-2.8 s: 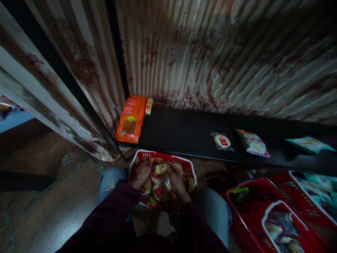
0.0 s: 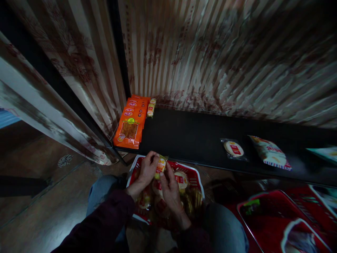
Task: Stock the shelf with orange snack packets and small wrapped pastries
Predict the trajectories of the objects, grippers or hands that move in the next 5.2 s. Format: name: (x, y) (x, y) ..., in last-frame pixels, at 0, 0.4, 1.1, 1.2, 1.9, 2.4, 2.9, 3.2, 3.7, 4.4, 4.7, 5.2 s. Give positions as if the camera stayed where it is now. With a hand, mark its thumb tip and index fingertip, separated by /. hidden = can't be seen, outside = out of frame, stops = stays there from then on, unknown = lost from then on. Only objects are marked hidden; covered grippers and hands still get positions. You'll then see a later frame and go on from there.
small yellow wrapped pastry: (161, 167) (164, 161) (163, 147) (163, 146) (159, 142) (157, 137) (159, 132) (160, 129) (157, 127) (155, 120) (153, 118) (151, 116)
left hand: (157, 156)/(158, 159) (161, 149)/(161, 154) (160, 150)/(160, 148) (160, 150)/(159, 148) (155, 145)/(156, 144) (157, 141)/(154, 140) (152, 138)/(156, 137) (154, 136)/(158, 133) (152, 137)/(156, 131) (153, 130)/(155, 125) (153, 127)/(154, 122) (153, 124)/(155, 120)
right hand: (162, 173)/(165, 162) (165, 167)/(168, 157) (164, 155)/(167, 149) (163, 155)/(166, 149) (159, 155)/(160, 147) (159, 148)/(159, 141) (158, 142)/(160, 137) (159, 137)/(160, 133) (158, 135)/(158, 131) (156, 127)/(158, 124) (155, 124)/(157, 122) (154, 121)/(155, 121)

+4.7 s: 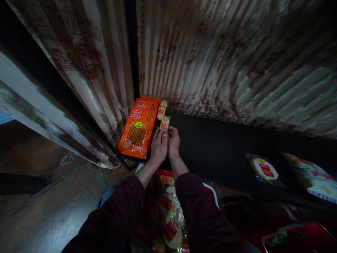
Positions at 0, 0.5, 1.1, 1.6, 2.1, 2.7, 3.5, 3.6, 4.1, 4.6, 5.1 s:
small yellow wrapped pastry: (164, 124) (162, 121) (160, 119) stops
left hand: (164, 134)/(166, 129) (164, 131)/(167, 127) (163, 130)/(165, 126) (161, 128)/(164, 125) (161, 128)/(163, 122) (161, 128)/(163, 122) (161, 128)/(163, 122) (162, 129)/(163, 122) (163, 130)/(164, 124) (163, 132)/(166, 128) (161, 129)/(164, 125)
right hand: (166, 131)/(168, 128) (165, 127)/(166, 126) (163, 127)/(164, 125) (163, 126)/(164, 126) (163, 123)/(166, 116) (162, 123)/(164, 117) (161, 124)/(164, 118) (161, 125)/(164, 118) (163, 127)/(167, 120) (164, 132)/(164, 124) (163, 130)/(163, 123)

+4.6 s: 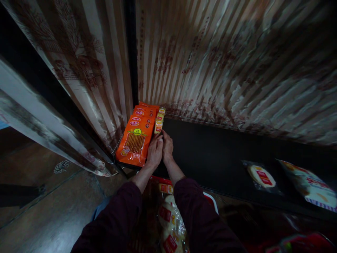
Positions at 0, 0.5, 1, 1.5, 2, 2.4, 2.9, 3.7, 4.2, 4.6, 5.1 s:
left hand: (161, 139)/(164, 135) (159, 136)/(162, 132) (158, 136)/(162, 132) (162, 141)/(166, 136) (164, 157)/(167, 150) (164, 189)/(169, 177) (159, 198)/(164, 198) (154, 201)/(157, 188) (161, 191)/(160, 185) (159, 191)/(158, 191) (162, 200)/(161, 203)
right hand: (162, 139)/(162, 131) (160, 137)/(161, 130) (160, 138)/(162, 129) (162, 141)/(161, 135) (165, 156)/(160, 148) (167, 186)/(160, 171) (166, 206)/(159, 193) (164, 211)/(157, 201) (167, 203)/(168, 192) (167, 206)/(165, 193) (165, 210)/(165, 198)

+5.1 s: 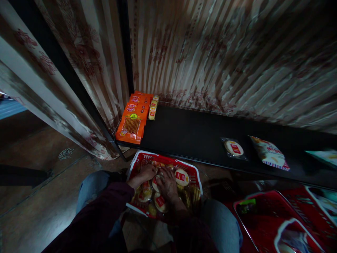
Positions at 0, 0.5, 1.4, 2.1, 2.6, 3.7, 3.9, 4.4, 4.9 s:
small yellow wrapped pastry: (157, 166) (158, 167) (157, 166) (164, 150) (162, 133) (157, 125) (156, 125) (156, 121) (156, 118)
left hand: (156, 171)/(156, 173) (158, 171)/(159, 168) (156, 161)/(158, 160) (161, 146)/(160, 139) (157, 138)/(159, 127) (157, 129)/(157, 127) (155, 128)/(157, 125) (154, 125)/(156, 122) (154, 124)/(156, 118)
right hand: (159, 177)/(159, 169) (158, 182)/(160, 173) (162, 178)/(163, 169) (164, 155)/(167, 147) (162, 140)/(164, 132) (157, 136)/(158, 126) (157, 135)/(157, 127) (155, 129)/(158, 123) (157, 126)/(158, 123)

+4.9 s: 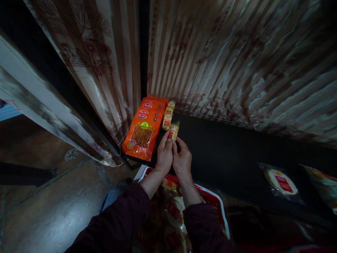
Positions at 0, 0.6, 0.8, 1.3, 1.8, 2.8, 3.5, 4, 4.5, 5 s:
small yellow wrapped pastry: (173, 132) (173, 129) (172, 127) (167, 125) (167, 125) (166, 124) stops
left hand: (170, 140)/(172, 131) (174, 139)/(175, 130) (172, 137)/(174, 128) (174, 137)/(175, 130) (175, 139)/(176, 132) (171, 136)/(171, 130) (171, 134)/(173, 126) (169, 132)/(169, 123) stops
right hand: (174, 142)/(174, 137) (172, 136)/(174, 130) (171, 135)/(172, 130) (170, 136)/(169, 131) (170, 137)/(168, 134) (170, 135)/(169, 126) (173, 125)/(174, 120) (169, 122)/(168, 119) (168, 122)/(168, 118) (168, 125)/(171, 119)

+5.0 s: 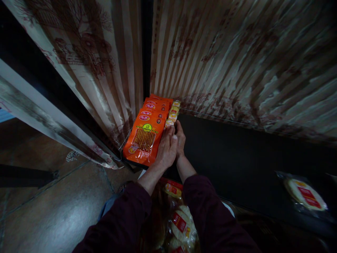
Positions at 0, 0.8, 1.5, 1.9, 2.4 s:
small yellow wrapped pastry: (170, 124) (171, 124) (169, 124) (170, 123) (170, 131)
left hand: (175, 135)/(174, 127) (173, 134)/(177, 127) (172, 132)/(175, 125) (173, 133)/(176, 126) (180, 141)/(184, 139)

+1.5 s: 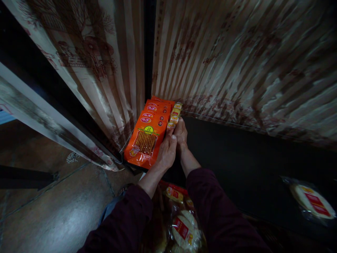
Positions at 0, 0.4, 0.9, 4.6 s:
small yellow wrapped pastry: (174, 195) (174, 195) (174, 195) (196, 212)
left hand: (174, 135)/(177, 127) (175, 136)/(178, 129) (182, 144)/(186, 142) (182, 195)/(186, 198)

